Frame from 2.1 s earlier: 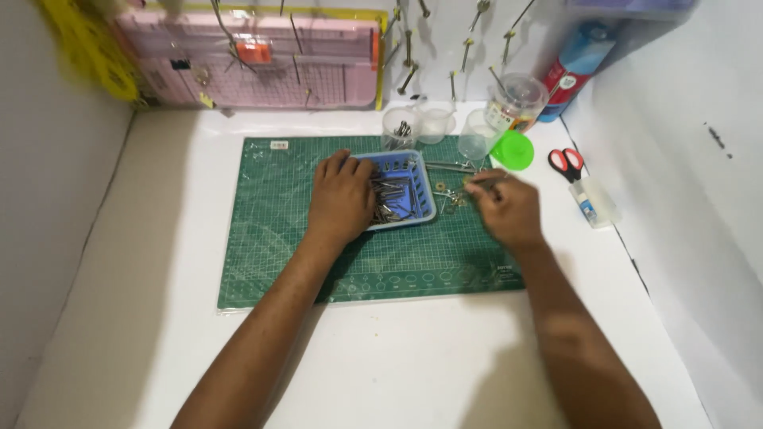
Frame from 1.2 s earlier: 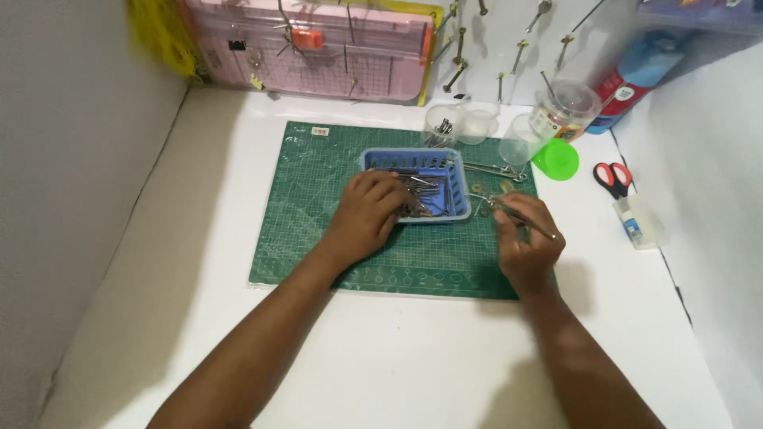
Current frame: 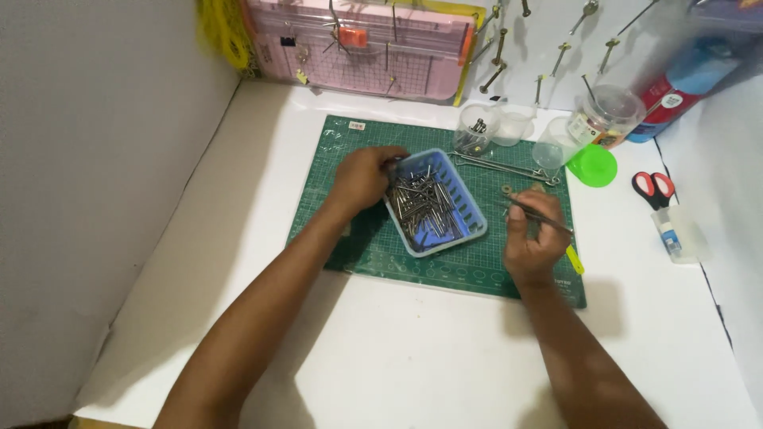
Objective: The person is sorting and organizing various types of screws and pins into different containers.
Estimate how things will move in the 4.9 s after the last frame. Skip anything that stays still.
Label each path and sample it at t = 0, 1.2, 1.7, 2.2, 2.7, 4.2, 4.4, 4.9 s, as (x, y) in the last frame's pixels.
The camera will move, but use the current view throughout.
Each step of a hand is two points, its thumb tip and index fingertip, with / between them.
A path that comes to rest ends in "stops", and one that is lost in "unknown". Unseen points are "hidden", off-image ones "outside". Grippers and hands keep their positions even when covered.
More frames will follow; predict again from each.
blue plastic basket of nails: (433, 201) (446, 195) stops
metal tweezers: (535, 213) (480, 213) (451, 190) (453, 188) (472, 182) (451, 190) (450, 192) (574, 147)
left hand: (393, 165)/(407, 153) (410, 184)/(408, 155) (402, 196)/(412, 175) (406, 197)/(412, 176) (406, 194)/(413, 176) (409, 204)/(409, 188) (409, 203)/(409, 188) (408, 193)/(413, 177)
right hand: (516, 206)/(521, 200) (470, 219)/(474, 206) (433, 193)/(441, 190) (437, 191)/(448, 191) (454, 185)/(457, 186) (437, 194)/(442, 199) (435, 195)/(441, 198) (568, 138)/(570, 143)

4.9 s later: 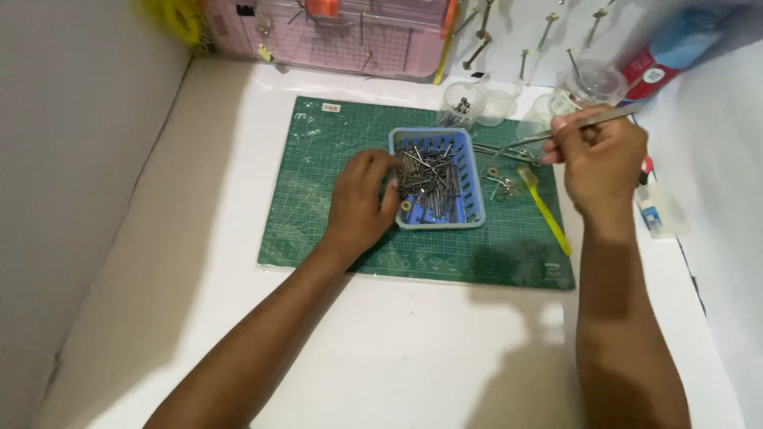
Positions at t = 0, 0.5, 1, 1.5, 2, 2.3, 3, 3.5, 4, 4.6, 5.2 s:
blue plastic basket of nails: (435, 178) (434, 171) (430, 167) (429, 159) (421, 162) (423, 161) (435, 165) (402, 152) (390, 139) (382, 151) (393, 163)
metal tweezers: (565, 127) (569, 137) (440, 175) (441, 166) (436, 185) (436, 183) (464, 179) (465, 176) (456, 175) (474, 175) (442, 158)
left hand: (393, 183)/(397, 165) (402, 182)/(407, 171) (405, 215)/(406, 166) (406, 206)/(396, 175) (402, 221)/(386, 189) (405, 219)/(390, 188) (416, 218)/(402, 198) (414, 209)/(393, 194) (361, 188)/(358, 169) (337, 167)/(337, 129) (341, 149)/(353, 134)
right hand: (558, 118)/(560, 123) (549, 139)/(552, 148) (424, 181)/(428, 174) (430, 166)/(435, 161) (422, 186)/(429, 179) (423, 185)/(432, 176) (446, 175)/(453, 173) (449, 170)/(455, 164) (439, 172)/(445, 165) (459, 171)/(464, 165) (422, 162)/(426, 155)

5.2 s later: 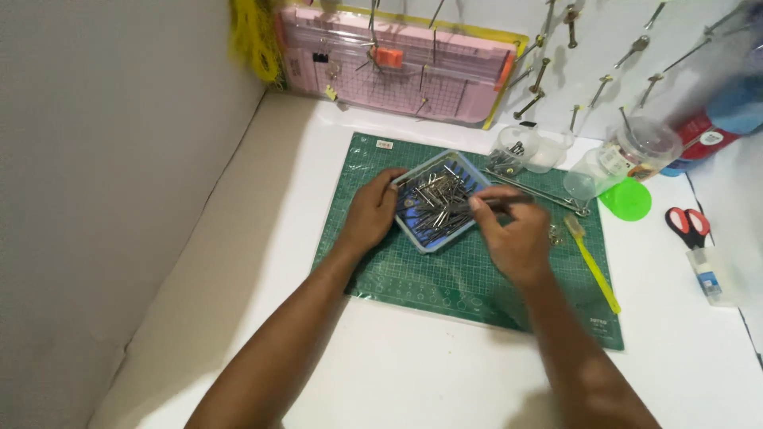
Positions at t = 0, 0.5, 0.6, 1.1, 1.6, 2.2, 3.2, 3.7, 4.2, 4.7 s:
metal tweezers: (492, 200) (438, 181) (437, 180) (431, 181) (426, 180) (427, 180) (608, 226) (608, 207) (445, 176) (438, 188)
small brass washer: (409, 203) hidden hidden hidden hidden hidden (562, 239) stops
left hand: (394, 184)/(406, 172) (393, 187)/(401, 179) (393, 188)/(401, 179) (394, 189)/(403, 184) (394, 190)/(403, 184) (394, 190)/(403, 184) (504, 268)/(522, 242) (440, 212)/(453, 192) (399, 210)/(399, 183) (398, 207)/(400, 185)
right hand: (473, 202)/(476, 196) (422, 184)/(430, 180) (423, 185)/(430, 180) (416, 187)/(425, 184) (413, 185)/(422, 185) (413, 187)/(418, 184) (597, 224)/(601, 224) (579, 205)/(585, 204) (431, 177)/(438, 177) (427, 193)/(429, 188)

